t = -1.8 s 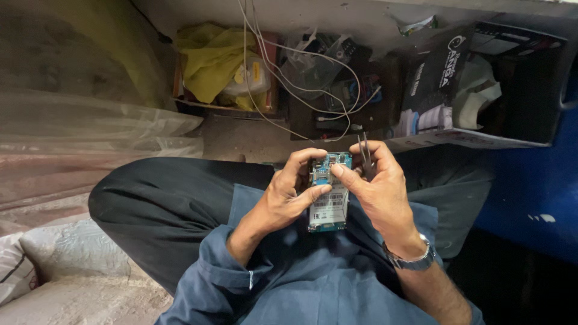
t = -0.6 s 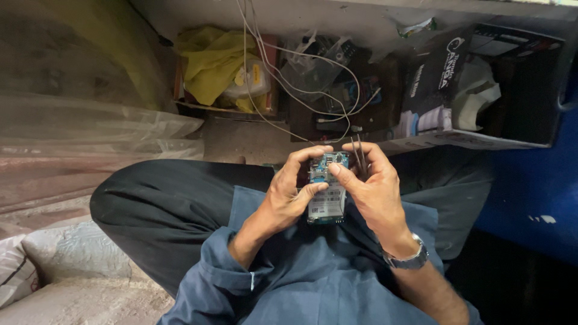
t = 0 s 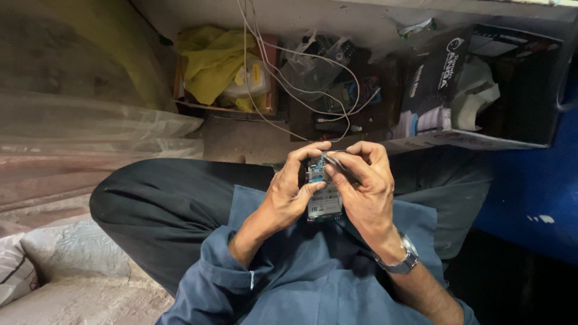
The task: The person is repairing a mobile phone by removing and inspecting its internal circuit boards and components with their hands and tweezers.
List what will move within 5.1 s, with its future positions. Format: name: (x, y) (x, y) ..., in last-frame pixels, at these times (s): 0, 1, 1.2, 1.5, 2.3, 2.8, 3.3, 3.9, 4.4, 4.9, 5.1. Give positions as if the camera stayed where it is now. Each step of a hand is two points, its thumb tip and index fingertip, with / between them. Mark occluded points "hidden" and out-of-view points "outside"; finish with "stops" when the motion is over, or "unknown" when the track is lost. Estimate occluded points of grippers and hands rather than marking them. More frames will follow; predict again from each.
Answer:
opened phone with blue circuit board: (325, 189) (327, 194) (327, 198) stops
metal tweezers: (341, 168) (348, 179) (342, 176) (340, 180) (338, 181) (338, 184) (335, 185) (337, 185) (354, 180) (331, 192) (330, 192)
left hand: (321, 185)/(318, 152) (319, 192)/(324, 161) (324, 193)/(322, 163) (320, 196)/(315, 167) (322, 197)/(320, 168) (320, 198)/(317, 171) (322, 202)/(315, 173) stops
right hand: (328, 168)/(333, 154) (336, 179)/(339, 170) (332, 180)/(336, 172) (328, 183)/(333, 174) (328, 185)/(331, 177) (331, 188)/(331, 178) (328, 191)/(330, 181) (328, 190)/(334, 177) (332, 188)/(337, 175) (328, 194)/(328, 179) (329, 194)/(328, 181)

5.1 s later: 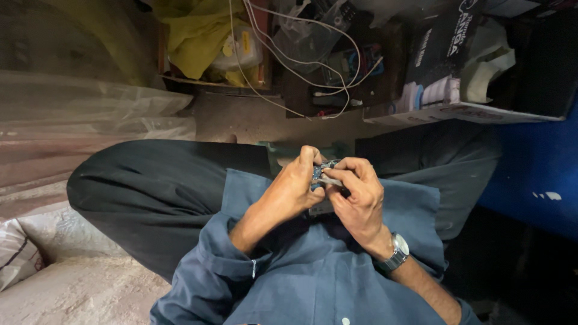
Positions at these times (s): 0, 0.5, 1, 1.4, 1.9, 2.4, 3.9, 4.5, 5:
metal tweezers: (331, 181) (340, 176) (362, 170) (359, 170) (360, 169) (359, 170) (356, 171) (363, 172) (366, 175)
left hand: (324, 188)/(316, 159) (324, 189)/(317, 160) (319, 189)/(313, 162) (319, 188)/(312, 156) (325, 176)/(315, 157) (319, 166)/(313, 158) (313, 167)/(313, 157) (321, 191)/(319, 163) (320, 194)/(322, 166)
right hand: (330, 183)/(329, 169) (327, 177)/(334, 168) (338, 177)/(338, 168) (337, 175)/(339, 162) (339, 172)/(340, 158) (337, 172)/(339, 159) (339, 172)/(340, 160) (343, 176)/(346, 167) (347, 177)/(349, 170)

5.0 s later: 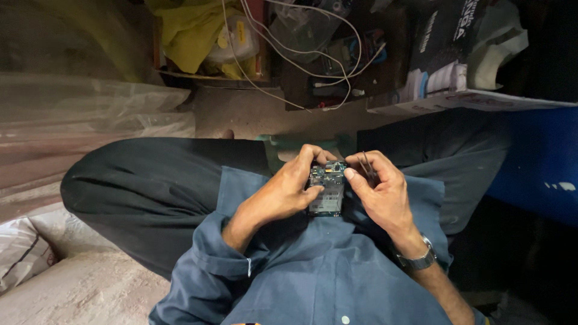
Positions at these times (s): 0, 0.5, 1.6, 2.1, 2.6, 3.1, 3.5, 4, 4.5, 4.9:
metal tweezers: (368, 169) (370, 172) (356, 164) (359, 164) (344, 177) (348, 176) (348, 179) stops
right hand: (348, 171)/(350, 163) (350, 174)/(349, 161) (335, 167)/(340, 153) (338, 165)/(340, 155) (335, 175)/(340, 165) (330, 172)/(341, 166) (332, 171)/(341, 166) stops

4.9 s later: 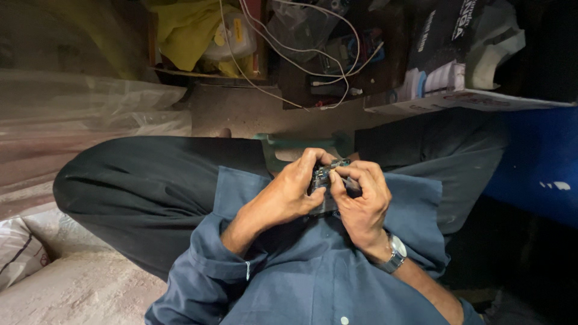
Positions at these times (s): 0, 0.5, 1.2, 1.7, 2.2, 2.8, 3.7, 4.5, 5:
metal tweezers: (348, 182) (365, 169) (364, 169) (361, 169) (359, 171) (357, 170) (359, 172) (362, 174) (370, 174)
right hand: (333, 173)/(341, 168) (339, 171)/(343, 158) (338, 173)/(343, 162) (335, 173)/(343, 164) (334, 174)/(342, 164) (331, 174)/(341, 162) (333, 174)/(340, 159) (335, 176)/(340, 161) (346, 172)/(348, 160)

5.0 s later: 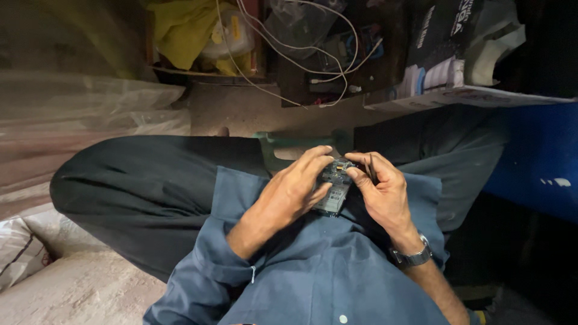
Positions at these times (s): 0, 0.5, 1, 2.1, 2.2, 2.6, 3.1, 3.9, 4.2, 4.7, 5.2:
metal tweezers: (371, 171) (370, 169) (368, 169) (344, 168) (342, 166) (336, 170) (358, 162) (363, 158) (361, 168) (360, 167) (356, 153)
left hand: (329, 189)/(330, 159) (330, 190)/(331, 161) (330, 189)/(332, 162) (327, 183)/(326, 150) (328, 183)/(327, 151) (329, 186)/(330, 155) (329, 188)/(331, 158) (330, 189)/(333, 157) (330, 187)/(330, 158) (327, 189)/(333, 156) (320, 169)/(323, 150)
right hand: (347, 170)/(348, 157) (346, 169)/(349, 159) (343, 169)/(348, 159) (345, 172)/(342, 156) (343, 171)/(339, 158) (353, 164)/(339, 156) (347, 168)/(347, 157) (341, 166)/(343, 157) (343, 170)/(347, 157) (343, 165)/(346, 160) (358, 159)/(353, 152)

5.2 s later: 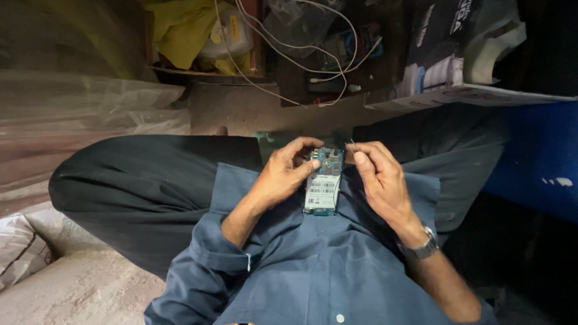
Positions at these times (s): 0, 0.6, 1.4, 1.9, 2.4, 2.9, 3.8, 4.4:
metal tweezers: (354, 147) (339, 162) (338, 160) (335, 159) (335, 160) (337, 163) (345, 166) (379, 153)
tiny phone component: (327, 155) (328, 156) (328, 157) (326, 157) (327, 157) (329, 160) (329, 162) (352, 155)
right hand: (355, 154)/(351, 146) (344, 168)/(347, 163) (342, 163)/(350, 160) (338, 163)/(346, 160) (336, 163)/(345, 161) (338, 168)/(346, 166) (332, 166)/(342, 160) (355, 157)/(356, 158)

